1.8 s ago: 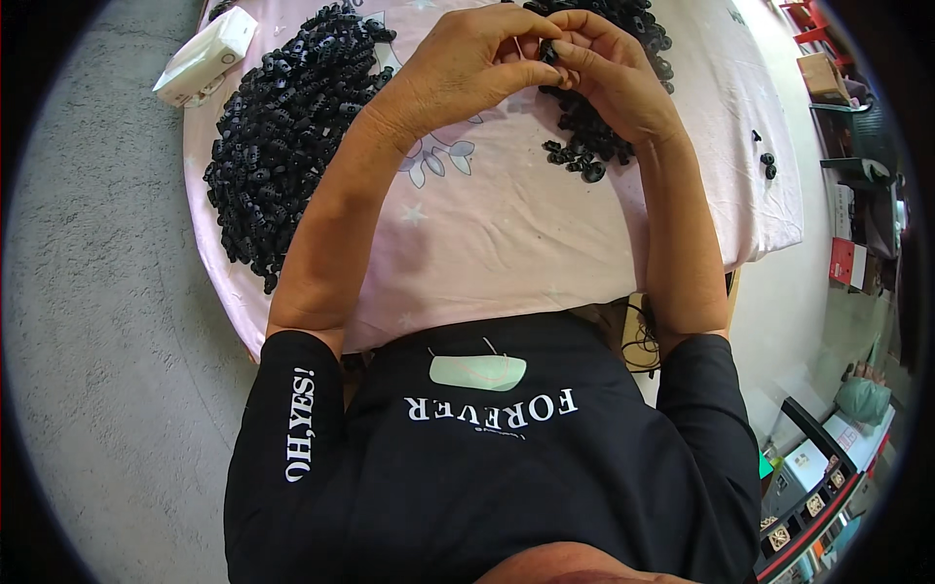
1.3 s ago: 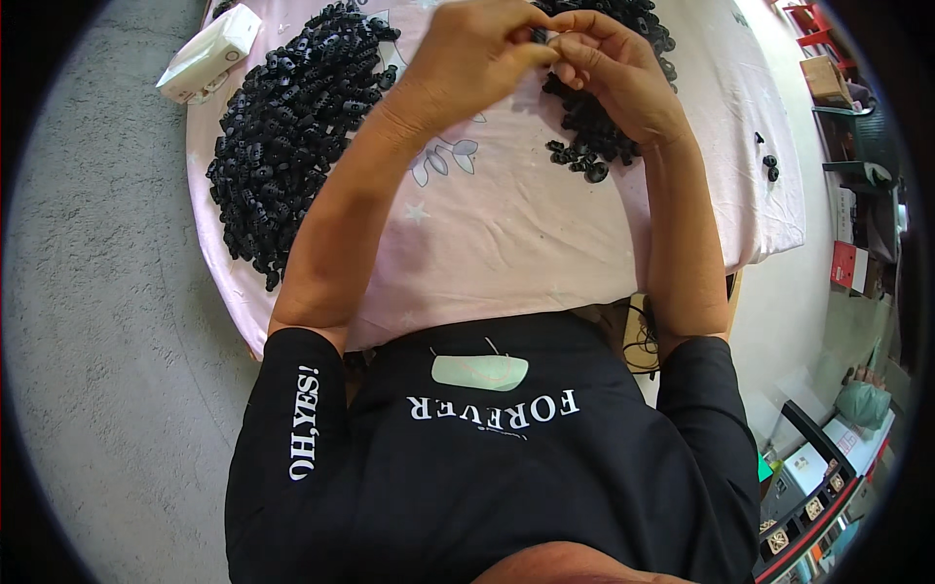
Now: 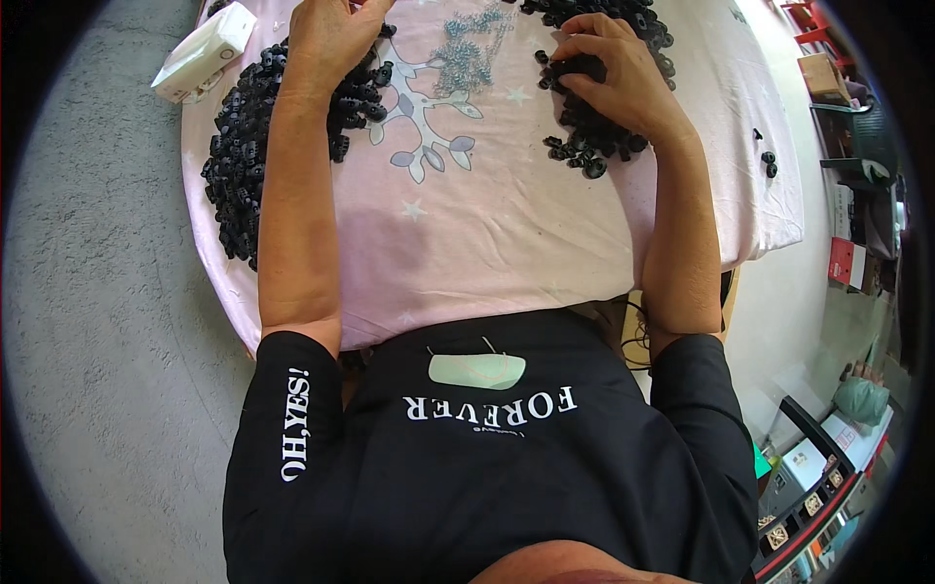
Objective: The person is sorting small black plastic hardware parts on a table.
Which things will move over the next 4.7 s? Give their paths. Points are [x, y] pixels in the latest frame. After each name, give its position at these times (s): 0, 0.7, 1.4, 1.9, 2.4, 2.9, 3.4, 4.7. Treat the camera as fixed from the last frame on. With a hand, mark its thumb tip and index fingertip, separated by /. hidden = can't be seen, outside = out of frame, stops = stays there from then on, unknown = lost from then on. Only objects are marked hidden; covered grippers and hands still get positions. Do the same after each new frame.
left hand: outside [462, 4]/outside [540, 30]/[540, 23] [542, 32]/[543, 22] [537, 37]/[542, 26] [534, 24]/[544, 20] [534, 33]/[537, 28] [557, 85]/[566, 77]
right hand: [575, 76]/[564, 53] [573, 42]/[567, 30] [560, 31]/[547, 23] [554, 54]/[560, 23] [560, 50]/outside [561, 36]/[545, 20] [583, 24]/[571, 19] [617, 10]/[614, 6]

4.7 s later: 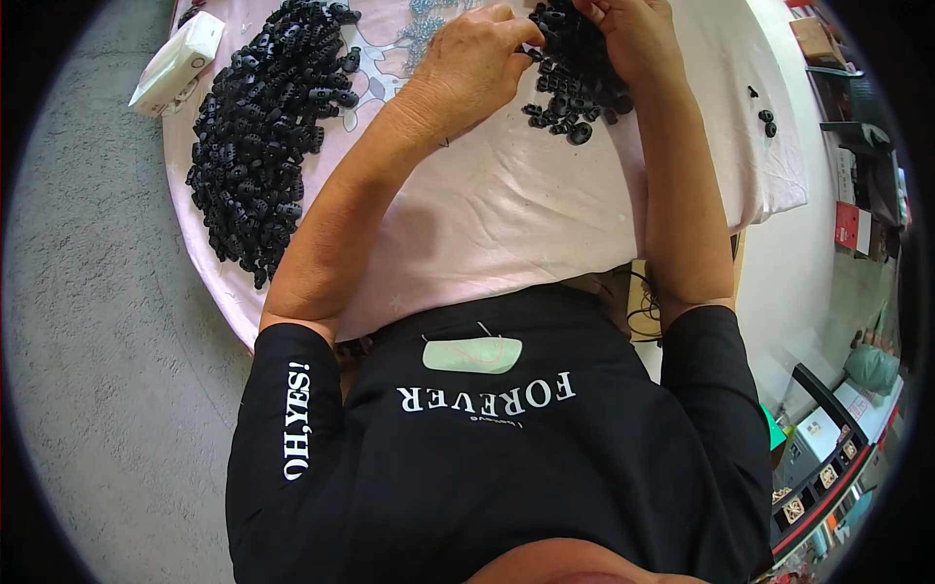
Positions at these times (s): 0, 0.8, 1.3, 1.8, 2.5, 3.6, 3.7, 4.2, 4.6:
black plastic clip half: hidden outside hidden hidden hidden outside outside [506, 5] [511, 12]
black plastic clip half: [535, 54] outside [496, 55] [488, 64] stops
left hand: [527, 51]/[535, 42] outside [489, 51]/[488, 43] [448, 24]/[455, 20] [430, 34]/[436, 28] [476, 3]/[473, 0] [477, 2]/outside [486, 1]/[484, 2] [495, 11]/[489, 12]
right hand: outside outside outside outside outside outside outside [518, 2]/outside [522, 8]/[506, 7]

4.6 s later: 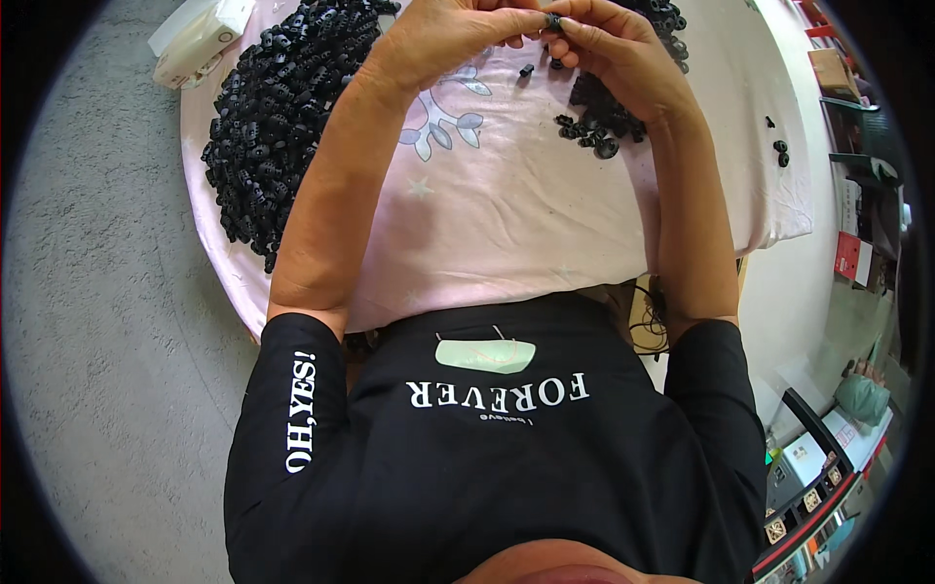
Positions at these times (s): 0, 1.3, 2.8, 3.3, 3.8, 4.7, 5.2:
black plastic clip half: [552, 23] [570, 16] [560, 16] [557, 16] [560, 17] [559, 15] [565, 3]
black plastic clip half: [526, 70] [526, 70] [551, 16] [552, 16] [557, 16] [559, 14] [565, 2]
left hand: [537, 20]/[530, 20] [538, 20]/[528, 30] [536, 17]/[533, 14] [536, 21]/[530, 20] [541, 18]/[537, 18] [538, 22]/[533, 26] [557, 16]/[546, 9]
right hand: [563, 21]/[547, 18] [583, 12]/[563, 2] [571, 14]/[553, 9] [567, 14]/[549, 11] [571, 14]/[554, 7] [568, 15]/[549, 9] [571, 1]/outside

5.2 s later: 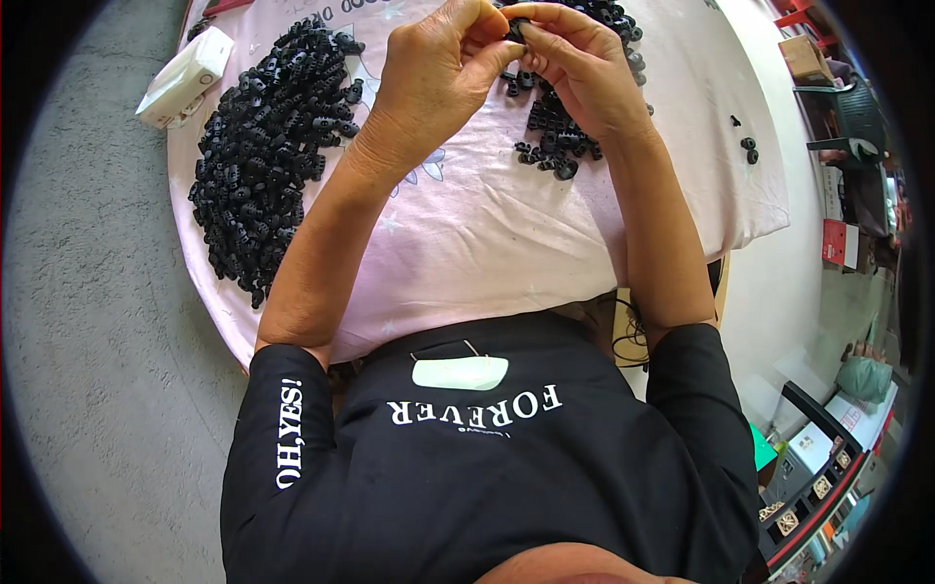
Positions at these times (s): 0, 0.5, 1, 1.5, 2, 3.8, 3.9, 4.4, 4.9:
black plastic clip half: hidden hidden hidden hidden hidden hidden [555, 35] [531, 38] [528, 37]
left hand: [510, 44]/[499, 38] [498, 36]/[505, 29] [487, 36]/[490, 32] [498, 38]/[501, 39] [525, 60]/[525, 25] [420, 55]/[428, 53] [433, 73]/[441, 71] [447, 83]/[453, 79] [455, 87]/[454, 80]
right hand: [523, 27]/[504, 14] [529, 24]/[509, 12] [521, 31]/[506, 23] [547, 38]/[529, 19] [534, 35]/[508, 15] [562, 33]/[567, 30] [560, 23]/[552, 31] [539, 32]/[528, 35] [533, 38]/[522, 36]

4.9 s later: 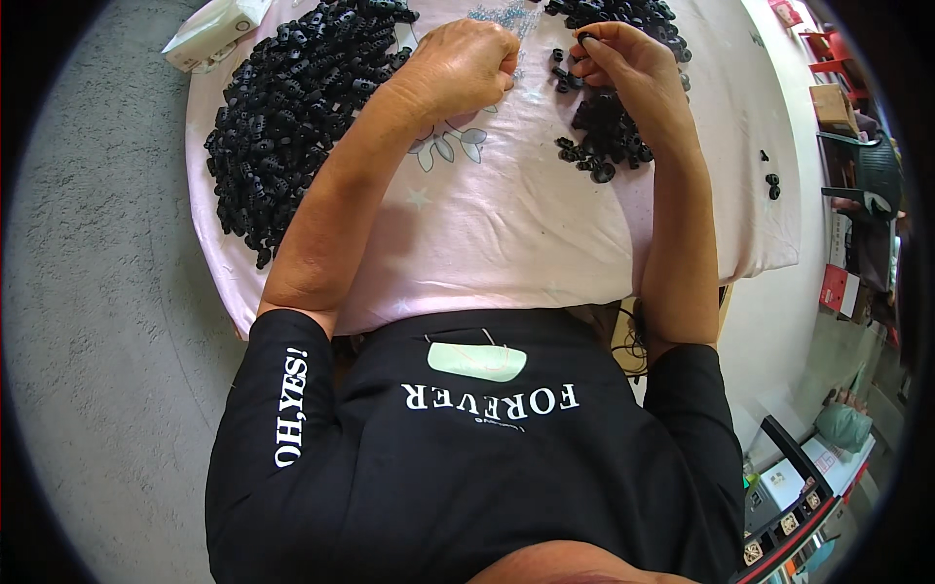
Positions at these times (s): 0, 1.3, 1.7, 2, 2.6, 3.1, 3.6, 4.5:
black plastic clip half: [581, 38] [576, 42] [569, 46] [565, 47] [569, 46] [572, 41] [577, 42] [601, 26]
left hand: [501, 73]/[500, 66] [505, 38]/[509, 34] [537, 42]/[540, 37] [543, 41]/[545, 37] [549, 41]/[545, 41] [554, 39]/[549, 40] [565, 39]/[557, 41] [546, 72]/[559, 69]
right hand: [587, 40]/[575, 36] [581, 43]/[568, 38] [581, 45]/[561, 34] [577, 45]/[562, 39] [580, 44]/[563, 36] [588, 44]/[568, 31] [590, 45]/[568, 30] [616, 29]/[600, 18]

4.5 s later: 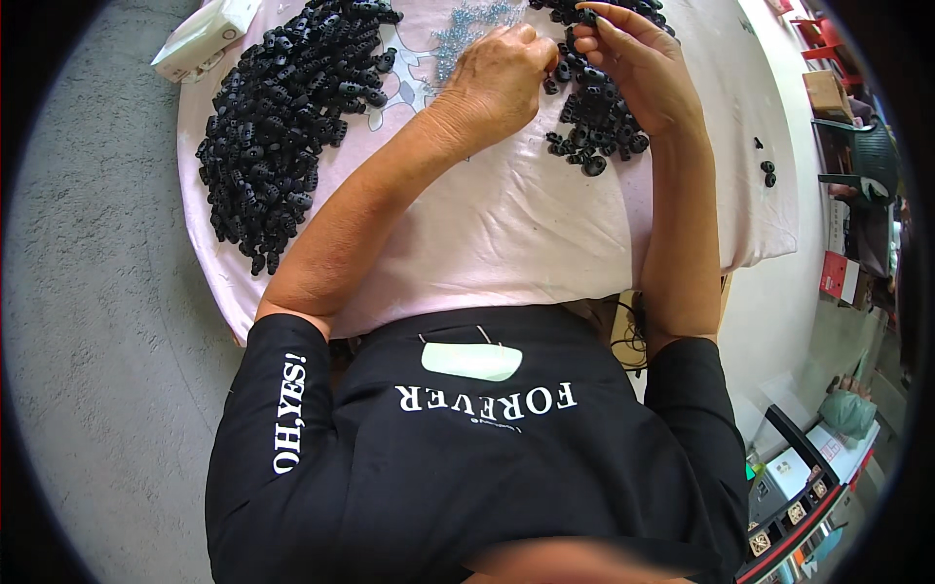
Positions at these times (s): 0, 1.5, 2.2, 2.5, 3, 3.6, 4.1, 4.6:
black plastic clip half: [586, 18] [560, 30] [565, 28] [567, 29] [571, 29] [558, 31] stops
black plastic clip half: [552, 73] [544, 27] [548, 25] [558, 27] [567, 29] [552, 31] stops
left hand: [532, 67]/[546, 63] [532, 28]/[534, 24] [536, 27]/[544, 23] [538, 21]/[551, 15] [548, 30]/[560, 23] [535, 29]/[545, 24] [532, 30]/[539, 30] [536, 36]/[541, 39]
right hand: [601, 20]/[585, 9] [574, 31]/[553, 17] [577, 26]/[556, 19] [578, 24]/[555, 20] [579, 23]/[554, 23] [574, 27]/[552, 22] [567, 29]/[552, 28] [562, 32]/[548, 31]

